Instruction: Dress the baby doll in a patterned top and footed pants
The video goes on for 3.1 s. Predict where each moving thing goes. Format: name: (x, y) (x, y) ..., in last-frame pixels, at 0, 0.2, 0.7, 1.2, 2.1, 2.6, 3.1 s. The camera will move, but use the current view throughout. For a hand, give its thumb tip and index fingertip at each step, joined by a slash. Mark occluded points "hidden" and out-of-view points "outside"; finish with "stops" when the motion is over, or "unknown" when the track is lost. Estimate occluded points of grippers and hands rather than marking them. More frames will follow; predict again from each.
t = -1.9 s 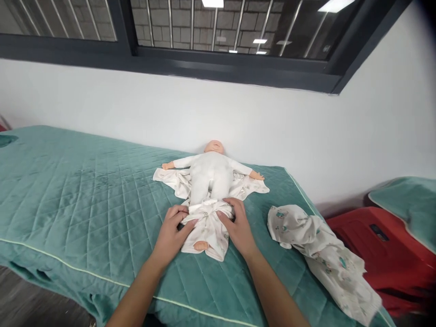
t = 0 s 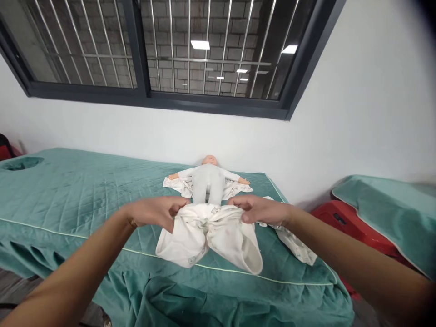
white patterned baby pants: (208, 231) (218, 231) (222, 219) (229, 232) (183, 223) stops
baby doll with white body: (209, 178) (209, 178) (209, 178) (209, 178) (209, 178) (193, 169) (159, 168)
left hand: (178, 232)/(189, 216) (165, 211)/(186, 197) (214, 209)/(209, 189) (214, 148)/(182, 156) (194, 189)/(192, 187) (202, 176)/(206, 178) (160, 169)/(165, 174)
right hand: (239, 215)/(232, 218) (241, 174)/(235, 199) (298, 193)/(306, 180) (287, 177)/(272, 192) (214, 168)/(221, 161) unknown

